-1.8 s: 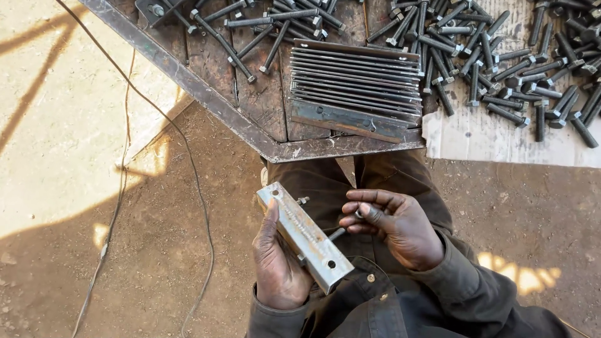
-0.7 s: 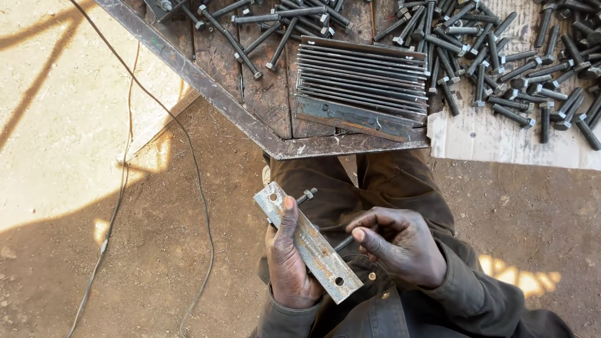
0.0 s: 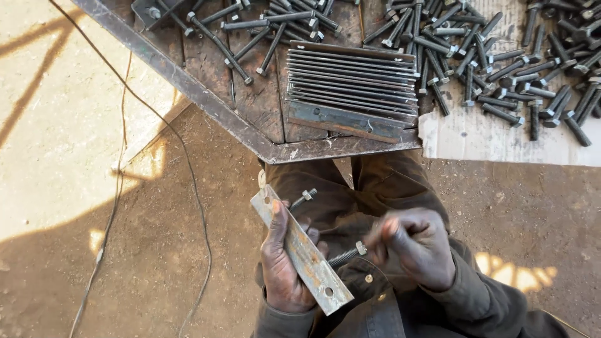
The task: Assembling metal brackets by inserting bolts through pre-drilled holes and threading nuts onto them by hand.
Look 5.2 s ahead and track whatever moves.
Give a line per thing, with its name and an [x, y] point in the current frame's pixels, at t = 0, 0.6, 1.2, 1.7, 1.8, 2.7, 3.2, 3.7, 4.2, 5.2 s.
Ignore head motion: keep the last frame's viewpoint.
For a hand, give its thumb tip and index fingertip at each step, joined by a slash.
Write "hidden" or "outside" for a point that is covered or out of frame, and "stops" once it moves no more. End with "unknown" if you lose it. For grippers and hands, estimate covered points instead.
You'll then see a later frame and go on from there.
steel angle bracket with two bolts: [301, 250] [297, 250] [292, 248] [252, 114] stops
steel angle bracket: [345, 121] [345, 121] [345, 121] [339, 119] [339, 120] [301, 187] [302, 220] [290, 215] [315, 223] [307, 216]
small hex nut: [361, 248] [354, 253] [337, 253] hidden hidden hidden hidden hidden [289, 134] [289, 134]
long hex bolt: hidden hidden hidden hidden hidden hidden hidden hidden [318, 184] [288, 185]
long hex bolt: hidden hidden hidden hidden hidden hidden hidden hidden [327, 169] [333, 228]
left hand: [277, 207]/[288, 201] [271, 207]/[283, 203] [266, 203]/[279, 199] [233, 72]/[206, 77] [232, 70]/[190, 74] [292, 186]/[288, 160] [289, 213]/[302, 204] [271, 208]/[275, 183] [283, 201]/[304, 181] [285, 191]/[294, 176]
right hand: [383, 226]/[358, 226] [380, 243]/[360, 246] [372, 250]/[349, 236] [376, 114]/[385, 99] [377, 116]/[385, 105] [293, 106]/[310, 95] [244, 37]/[233, 28] unknown

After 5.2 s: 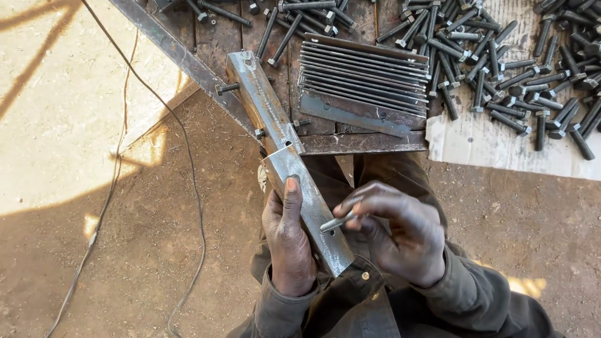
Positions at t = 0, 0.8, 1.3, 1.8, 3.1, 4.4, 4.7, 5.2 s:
steel angle bracket: [309, 210] [299, 221] [292, 230] [290, 236] [326, 248] [331, 253] [330, 253] [336, 252]
long hex bolt: [293, 178] hidden hidden [295, 186] [349, 203] [356, 215] [351, 214] [358, 214]
long hex bolt: [338, 222] [318, 240] [306, 252] [296, 263] [344, 270] [352, 280] [353, 280] [358, 280]
small hex nut: hidden hidden hidden hidden [374, 192] [386, 206] [379, 201] [385, 203]
left hand: [289, 184]/[298, 170] [279, 195]/[293, 195] [270, 195]/[279, 207] [269, 194]/[301, 191] [322, 208]/[335, 231] [323, 222]/[339, 243] [322, 226]/[339, 243] [325, 222]/[341, 243]

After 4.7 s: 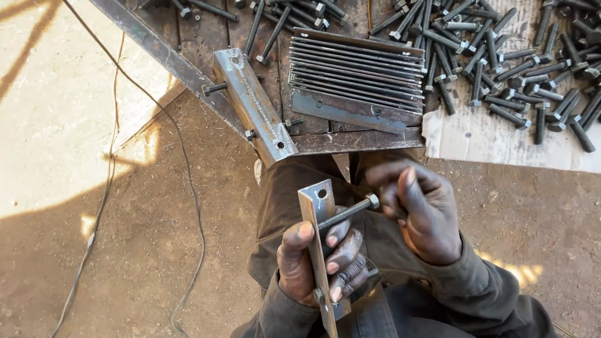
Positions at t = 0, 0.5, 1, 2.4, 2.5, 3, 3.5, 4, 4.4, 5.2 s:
steel angle bracket: [322, 255] [328, 255] [320, 254] [323, 254] [310, 245] [326, 220] [310, 216] [310, 216] [305, 235] [308, 225]
long hex bolt: [344, 215] [351, 215] [339, 212] [336, 208] [311, 193] [323, 175] [297, 175] [312, 181] [308, 207] [307, 193]
long hex bolt: [346, 284] [350, 283] [344, 282] [349, 277] [351, 271] [360, 246] [350, 232] [343, 249] [347, 264] [343, 246]
small hex nut: [373, 201] [379, 203] [364, 199] [356, 194] [325, 178] [339, 160] [309, 155] [327, 163] [329, 199] [327, 188]
small hex nut: hidden hidden hidden hidden hidden [392, 185] [382, 216] [371, 236] [378, 250] [368, 239]
left hand: [314, 228]/[331, 245] [317, 224]/[333, 245] [310, 226]/[328, 246] [310, 227]/[328, 238] [298, 226]/[314, 223] [352, 224]/[336, 206] [359, 231]/[331, 203] [362, 243]/[326, 212] [359, 260]/[329, 228] [351, 242]/[334, 213]
right hand: [407, 176]/[379, 203] [397, 181]/[364, 200] [389, 189]/[379, 202] [374, 193]/[361, 199] [359, 230]/[357, 242] [399, 197]/[389, 175] [383, 226]/[382, 216] [376, 230]/[371, 230] [399, 242]/[372, 239] [398, 240]/[372, 235]

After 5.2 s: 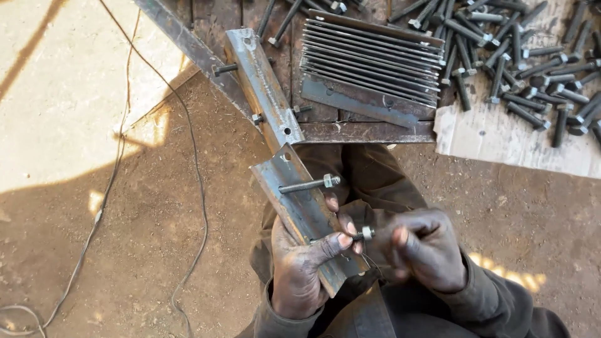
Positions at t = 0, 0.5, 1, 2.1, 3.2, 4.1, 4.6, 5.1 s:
steel angle bracket: [307, 218] [302, 216] [303, 214] [265, 29] [247, 48] stops
steel angle bracket: [359, 102] [359, 102] [359, 102] [359, 102] [348, 210] [337, 216] [350, 212] [337, 145]
long hex bolt: [308, 185] [305, 188] [304, 177] hidden [259, 77] [259, 77] [259, 77] hidden
small hex nut: [328, 181] [326, 183] [325, 175] hidden [266, 84] [266, 84] [266, 84] hidden
small hex nut: [366, 233] [361, 234] [355, 227] hidden hidden hidden hidden hidden
long hex bolt: hidden hidden hidden hidden hidden [403, 158] [399, 168] [355, 130]
left hand: [349, 235]/[333, 205] [350, 238]/[332, 207] [343, 225]/[326, 193] [310, 73]/[284, 43] [337, 210]/[329, 233] [324, 196]/[338, 202] [333, 195]/[347, 191] [309, 118]/[326, 112]
right hand: [397, 236]/[371, 230] [398, 221]/[385, 239] [381, 231]/[395, 265] [407, 179]/[405, 182] outside [416, 171]/[413, 198] [414, 177]/[418, 205] [367, 139]/[376, 155]

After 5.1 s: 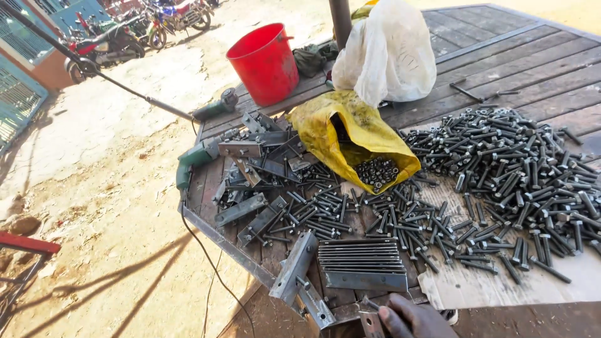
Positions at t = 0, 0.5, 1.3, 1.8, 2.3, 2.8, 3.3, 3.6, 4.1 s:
steel angle bracket: [372, 321] [364, 294] [393, 291] [394, 285] [378, 295] [355, 297] [352, 293] [349, 293] [350, 308]
long hex bolt: hidden hidden [403, 260] [402, 263] [366, 265] [337, 267] [339, 273] [340, 276] [342, 282]
long hex bolt: [372, 304] [352, 256] [429, 235] [422, 233] [424, 249] [393, 299] [366, 308] [366, 309] [369, 337]
left hand: [344, 303]/[356, 296] [340, 278]/[357, 276] [379, 271]/[391, 288] [366, 265]/[381, 261] [344, 267]/[355, 259] [342, 270]/[340, 265] [333, 270]/[333, 261] [332, 273]/[335, 262] [350, 279]/[335, 274]
right hand: [380, 309]/[395, 321] [361, 265]/[365, 267] [434, 241]/[429, 255] [431, 242]/[426, 260] [426, 255]/[412, 259] [379, 310]/[377, 309] [380, 312]/[348, 301] [372, 312]/[363, 297] [385, 167]/[385, 155]

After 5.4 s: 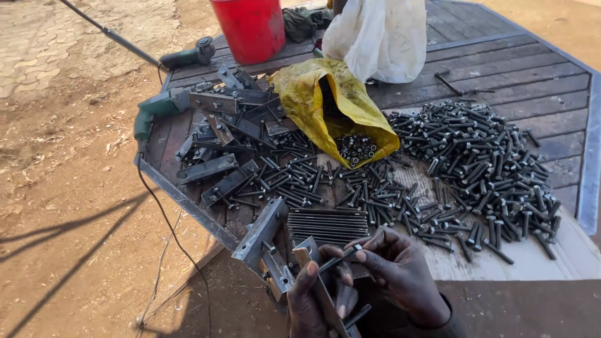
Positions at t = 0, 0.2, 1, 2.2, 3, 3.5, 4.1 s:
steel angle bracket: [322, 289] [327, 295] [325, 294] [327, 293] [327, 295] [325, 296] [347, 278]
long hex bolt: [338, 258] [338, 267] [339, 267] [337, 274] [333, 274] [330, 276] [332, 239]
long hex bolt: [357, 316] [362, 323] [360, 324] [363, 328] [367, 329] [363, 328] [364, 276]
small hex nut: [358, 248] [357, 255] [361, 257] [364, 265] [358, 263] [350, 268] [344, 232]
left hand: [314, 263]/[341, 254] [316, 267]/[345, 258] [312, 268]/[341, 263] [308, 271]/[339, 270] [301, 272]/[334, 270] [302, 274]/[333, 272] [344, 255]/[333, 233]
right hand: [359, 253]/[369, 256] [357, 257]/[356, 246] [361, 262]/[352, 250] [387, 250]/[366, 266] [378, 250]/[368, 278] [375, 254]/[353, 256] [369, 256]/[369, 271]

